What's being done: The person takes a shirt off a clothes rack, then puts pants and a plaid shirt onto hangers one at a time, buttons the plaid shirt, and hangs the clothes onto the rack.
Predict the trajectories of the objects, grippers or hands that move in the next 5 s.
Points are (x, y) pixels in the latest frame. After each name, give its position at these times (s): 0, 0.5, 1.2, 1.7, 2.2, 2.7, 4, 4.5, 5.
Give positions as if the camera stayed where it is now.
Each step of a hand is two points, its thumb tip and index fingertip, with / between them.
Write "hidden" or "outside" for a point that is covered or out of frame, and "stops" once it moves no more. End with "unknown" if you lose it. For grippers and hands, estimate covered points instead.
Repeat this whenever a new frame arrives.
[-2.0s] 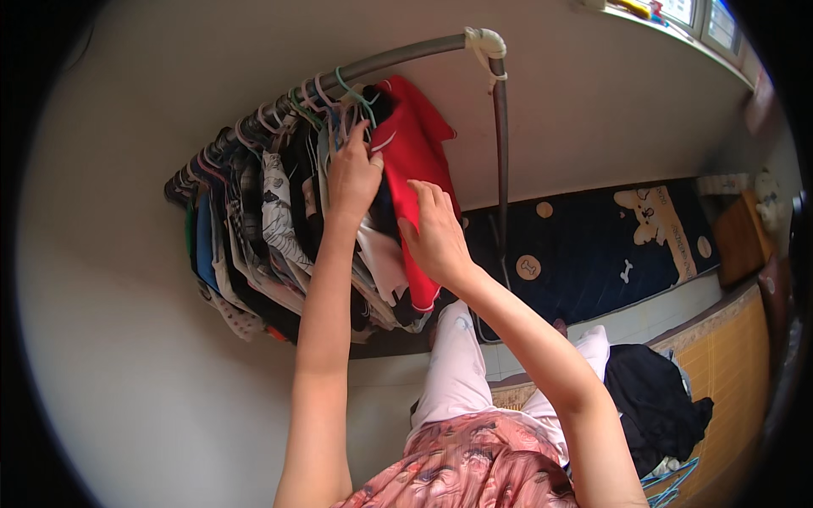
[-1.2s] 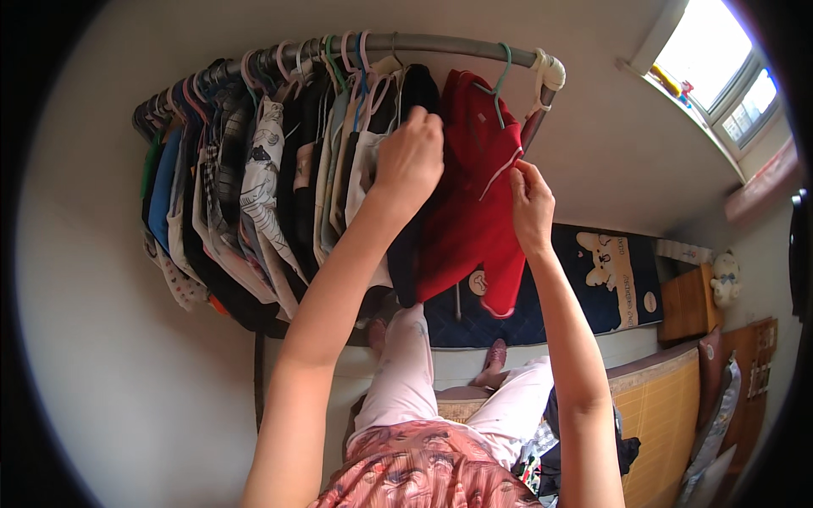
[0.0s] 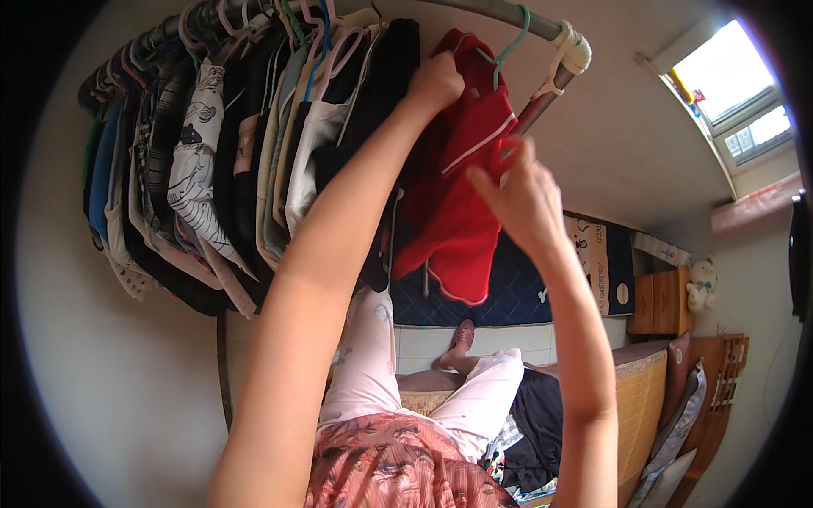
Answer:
red polo shirt: (460, 178) (402, 131) (385, 166) stops
green plastic hanger: (498, 61) (388, 25) hidden hidden hidden hidden hidden hidden hidden
black elastic-waist pants: (536, 425) (536, 425) (536, 425) (536, 425) (536, 426) (533, 457) (513, 468) (532, 464) (598, 469)
left hand: (456, 73)/(451, 61) (385, 163)/(379, 120) (470, 348)/(474, 344) (501, 443)/(521, 438) (511, 412)/(516, 410) (513, 485)/(529, 480) (526, 467)/(513, 460) (556, 441)/(563, 438) (613, 436)/(625, 447)
right hand: (479, 171)/(514, 144) (367, 173)/(381, 159) (437, 360)/(430, 363) (502, 458)/(502, 455) (507, 456)/(506, 453) (521, 485)/(526, 475) (500, 488)/(514, 475) (549, 486)/(554, 482) (591, 506)/(608, 506)

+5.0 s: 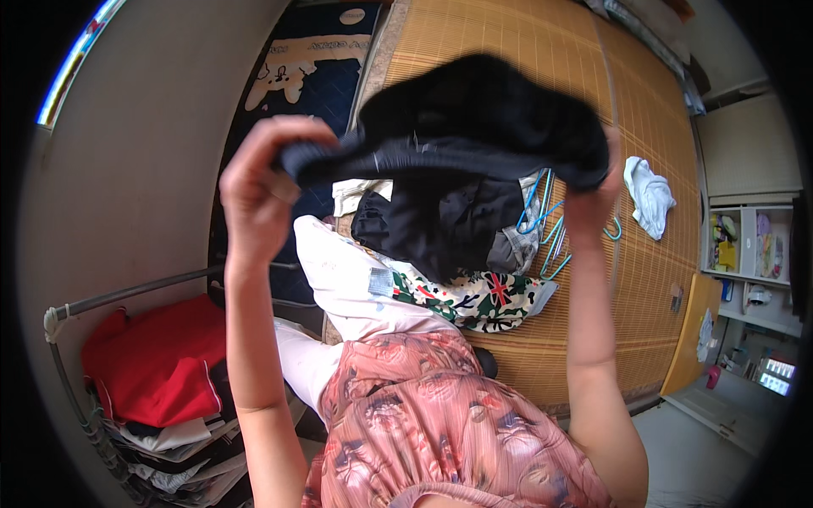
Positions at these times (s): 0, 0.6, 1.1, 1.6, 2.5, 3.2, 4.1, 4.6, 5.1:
black elastic-waist pants: (457, 133) (429, 215) (435, 207) (377, 80) (123, 142) (181, 166) (414, 251) (421, 250) (410, 232)
left hand: (303, 167)/(325, 136) (398, 251)/(388, 224) (320, 211)/(335, 198) (215, 43)/(235, 7) unknown
right hand: (558, 150)/(572, 118) (457, 255)/(462, 243) (539, 183)/(522, 153) (533, 8)/(479, 8) unknown

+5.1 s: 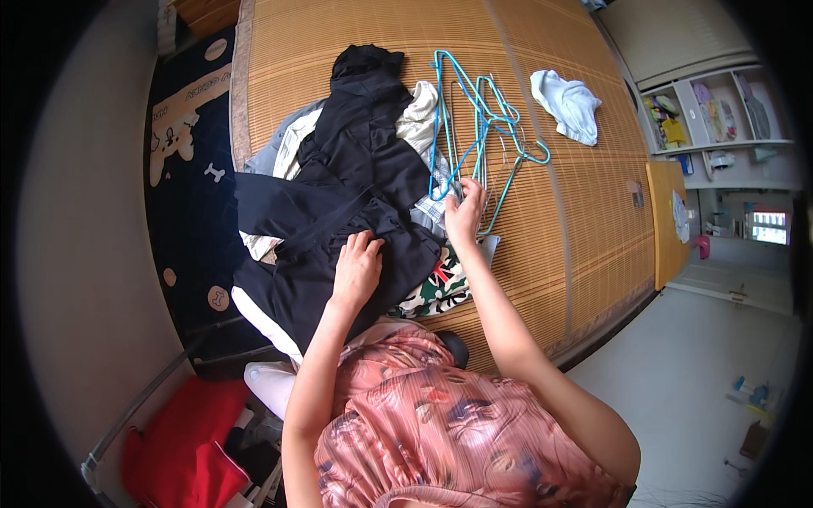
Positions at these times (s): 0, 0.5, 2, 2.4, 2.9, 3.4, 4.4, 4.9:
black elastic-waist pants: (337, 241) (327, 241) (324, 260) (344, 261) (339, 268) (330, 299) (323, 304) (312, 316)
silver wire hanger: (462, 140) (466, 139) (432, 106) (303, 200) (305, 209) (275, 320) (220, 347) (194, 434)
left hand: (377, 258)/(380, 239) (378, 258)/(381, 242) (386, 259)/(387, 241) (308, 253)/(298, 236) (297, 276)/(286, 265) (325, 373)/(313, 363) (295, 329)/(288, 325) (278, 345)/(267, 331)
right hand: (449, 199)/(462, 183) (461, 185)/(465, 182) (470, 166)/(476, 158) (383, 178)/(371, 178) (382, 207)/(375, 201) (407, 278)/(396, 276) (368, 307)/(358, 285) (380, 275)/(370, 279)

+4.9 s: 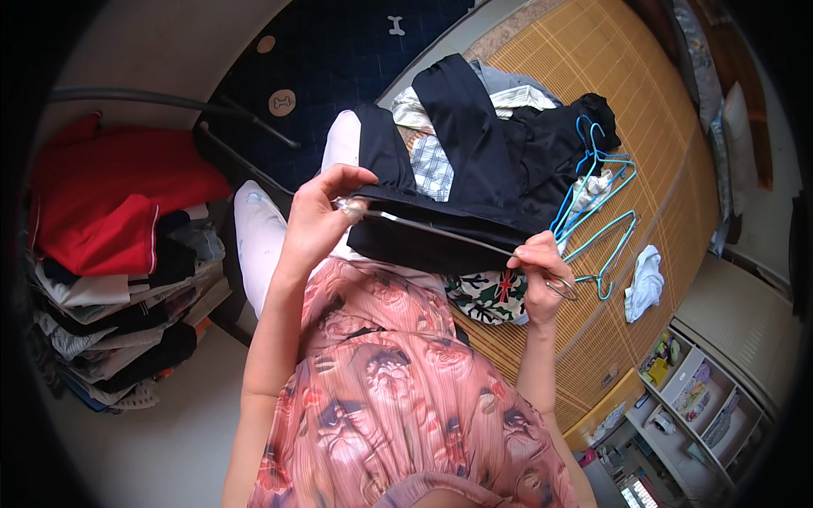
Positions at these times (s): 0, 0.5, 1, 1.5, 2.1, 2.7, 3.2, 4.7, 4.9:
black elastic-waist pants: (438, 222) (440, 214) (423, 177) (238, 21) (206, 60) (217, 106) (227, 108) (220, 102) (200, 96)
silver wire hanger: (464, 239) (478, 217) (440, 104) hidden hidden (130, 32) (118, 56) (75, 100) hidden
left hand: (366, 203)/(371, 182) (373, 186)/(376, 161) (307, 149)/(308, 130) unknown
right hand: (520, 257)/(519, 254) (528, 238)/(520, 223) (529, 98)/(516, 89) unknown

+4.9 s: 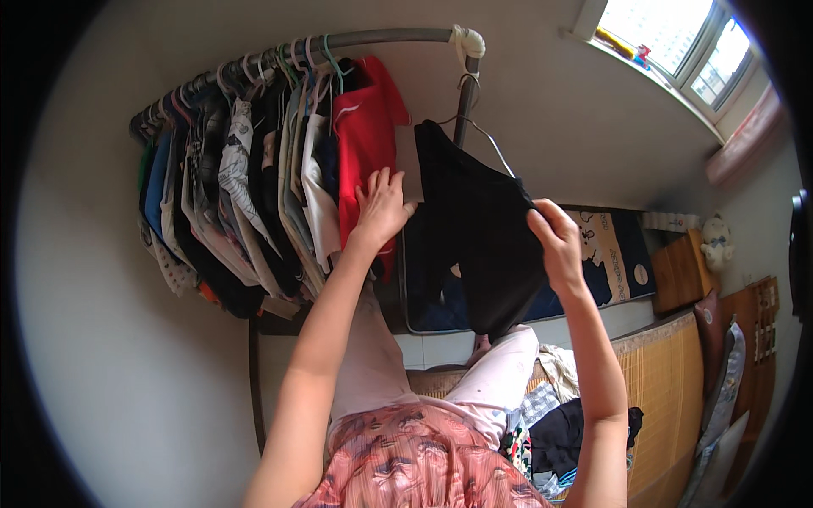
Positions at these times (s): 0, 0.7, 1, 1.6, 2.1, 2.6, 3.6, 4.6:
black elastic-waist pants: (483, 235) (389, 142) (370, 122) (375, 173) stops
silver wire hanger: (476, 133) (377, 95) (343, 93) hidden hidden hidden hidden hidden
turquoise plastic hanger: (595, 461) (595, 461) (595, 461) (595, 461) (595, 461) (594, 462) outside (592, 471)
black T-shirt with print: (565, 452) (565, 452) (565, 452) (565, 452) (565, 452) (565, 452) (565, 452) (539, 446)
black trousers: (561, 432) (561, 432) (561, 432) (561, 432) (561, 432) (561, 432) (603, 424) (601, 421)
left hand: (411, 205)/(397, 171) (369, 169)/(366, 142) (352, 155)/(349, 131) (478, 305)/(484, 302) (525, 440)/(538, 435) (514, 436)/(537, 423) (555, 398)/(555, 396) (517, 431)/(519, 413)
right hand: (528, 212)/(522, 211) (384, 147)/(389, 127) (341, 164)/(350, 134) (466, 308)/(464, 303) (522, 441)/(532, 437) (552, 463)/(567, 467) (544, 486)/(546, 485) (563, 477)/(569, 473)

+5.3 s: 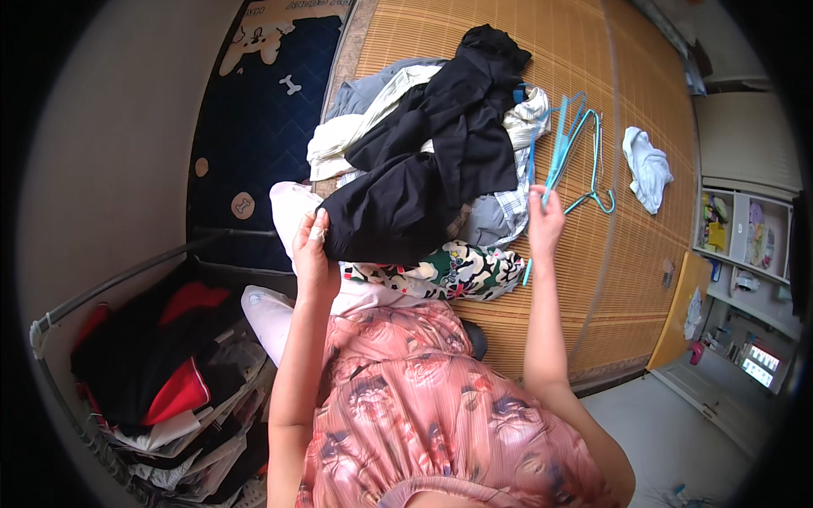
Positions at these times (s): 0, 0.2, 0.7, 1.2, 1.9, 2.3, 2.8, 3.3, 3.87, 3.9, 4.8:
turquoise plastic hanger: (551, 178) (467, 173) (416, 138) (476, 128) (452, 108) (454, 161) (415, 176) (501, 151) (492, 182) (485, 181) (180, 357)
black T-shirt with print: (394, 210) (380, 218) (281, 274) (370, 239) (416, 275) stops
black trousers: (451, 102) (451, 102) (451, 102) (451, 102) (438, 99) (444, 125) (397, 177) (414, 144) (408, 156) (406, 156) (177, 404)
left hand: (320, 212)/(328, 204) (308, 223)/(313, 212) (234, 263)/(236, 248) (465, 286)/(465, 268) (388, 217)/(387, 196) (392, 211)/(393, 193) (404, 295)/(414, 277) (404, 178)/(378, 137) (423, 177)/(425, 158) (426, 186)/(427, 161) (186, 424)/(175, 397)
right hand: (531, 193)/(530, 189) (479, 197)/(468, 201) (423, 192)/(414, 194) (497, 169)/(487, 165) (431, 129)/(431, 121) (446, 204)/(448, 193) (402, 194)/(401, 176) (502, 158)/(511, 136) (503, 161)/(489, 163) (497, 158)/(481, 162) (220, 375)/(213, 357)

